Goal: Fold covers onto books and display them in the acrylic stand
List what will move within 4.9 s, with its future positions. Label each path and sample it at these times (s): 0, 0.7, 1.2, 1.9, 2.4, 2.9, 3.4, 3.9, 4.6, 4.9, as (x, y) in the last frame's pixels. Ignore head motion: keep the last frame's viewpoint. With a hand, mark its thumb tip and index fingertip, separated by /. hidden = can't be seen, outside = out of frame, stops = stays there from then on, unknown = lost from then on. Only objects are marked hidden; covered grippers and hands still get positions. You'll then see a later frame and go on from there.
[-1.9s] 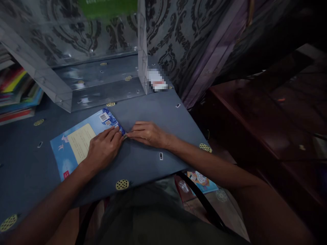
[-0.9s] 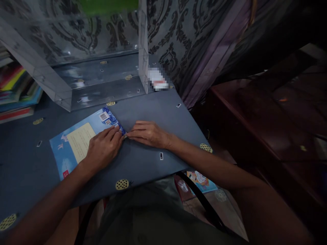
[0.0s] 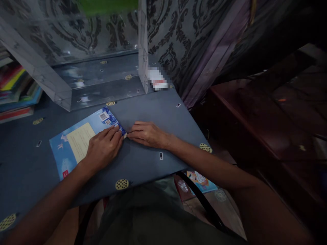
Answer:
blue illustrated fairy-tale book: (86, 143) (86, 142) (86, 143) (85, 142) (89, 142) (94, 146) (92, 143) (92, 145) stops
left hand: (121, 137)/(123, 133) (122, 136)/(122, 133) (121, 136)/(123, 133) (122, 138)/(122, 132) (76, 137)/(79, 128) (76, 154)/(74, 155) (110, 167)/(106, 156) (116, 166)/(118, 158) stops
right hand: (129, 138)/(128, 138) (130, 137)/(126, 136) (129, 139)/(127, 138) (127, 141)/(124, 139) (128, 143)/(125, 138) (115, 122)/(113, 114) (107, 117)/(105, 108) (112, 130)/(107, 125) (129, 166)/(121, 165) (130, 167)/(124, 167)

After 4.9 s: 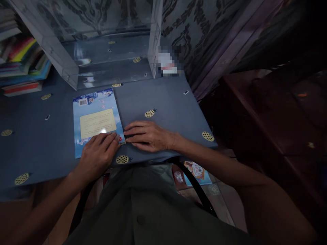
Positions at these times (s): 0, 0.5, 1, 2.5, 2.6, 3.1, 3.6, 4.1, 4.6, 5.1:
left hand: (117, 143)/(121, 138) (117, 143)/(120, 138) (116, 143)/(119, 138) (114, 144)/(119, 139) (114, 145)/(120, 139) (113, 145)/(119, 139) (111, 146)/(119, 139) (111, 146)/(118, 139) (112, 146)/(120, 139) (113, 153)/(124, 144)
right hand: (132, 144)/(126, 144) (132, 146)/(127, 145) (132, 146)/(126, 145) (131, 147)/(128, 145) (132, 146)/(126, 145) (132, 147)/(126, 146) (131, 147)/(127, 146) (131, 147)/(128, 147) (131, 147)/(127, 146) (120, 148)/(114, 132)

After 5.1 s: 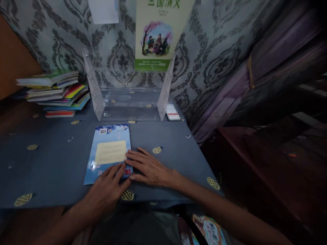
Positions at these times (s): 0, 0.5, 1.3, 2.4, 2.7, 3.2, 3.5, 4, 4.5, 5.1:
blue illustrated fairy-tale book: (110, 151) (110, 152) (111, 152) (110, 153) (111, 163) (133, 132) (137, 148) (137, 153) (137, 154) (136, 149)
left hand: (118, 185)/(130, 177) (126, 185)/(135, 173) (98, 156)/(109, 148) (95, 159)/(112, 152) (93, 168)/(110, 161) (117, 127)/(113, 136) (128, 129)/(126, 129) (123, 135)/(124, 131) (126, 139)/(127, 131) (145, 165)/(155, 162)
right hand: (128, 181)/(124, 162) (120, 138)/(121, 127) (122, 175)/(120, 149) (127, 181)/(121, 156) (137, 196)/(125, 171) (148, 152)/(143, 149) (151, 144)/(149, 141) (151, 142)/(154, 141) (137, 139)/(137, 129) (144, 133)/(144, 125)

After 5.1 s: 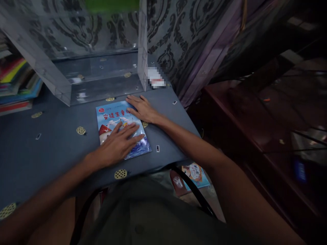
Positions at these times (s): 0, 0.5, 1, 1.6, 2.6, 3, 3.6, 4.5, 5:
blue illustrated fairy-tale book: (122, 129) (121, 128) (122, 130) (122, 133) (124, 120) (118, 105) (113, 44) hidden hidden
left hand: (134, 143)/(143, 137) (140, 156)/(152, 150) (137, 155)/(147, 150) (104, 125)/(100, 112) (101, 108)/(101, 106) (89, 96)/(99, 97) (81, 37)/(91, 57) unknown
right hand: (127, 109)/(125, 100) (126, 109)/(124, 100) (128, 124)/(129, 107) (136, 146)/(134, 126) (140, 101)/(134, 94) (142, 89)/(137, 90) (146, 31)/(143, 37) unknown

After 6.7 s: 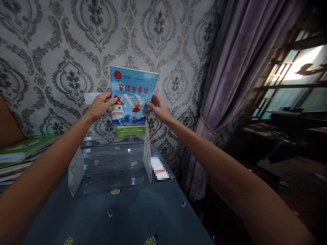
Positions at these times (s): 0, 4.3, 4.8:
blue illustrated fairy-tale book: (132, 98) (131, 114) (130, 114)
right hand: (144, 102)/(145, 98) (145, 124)/(138, 118) unknown

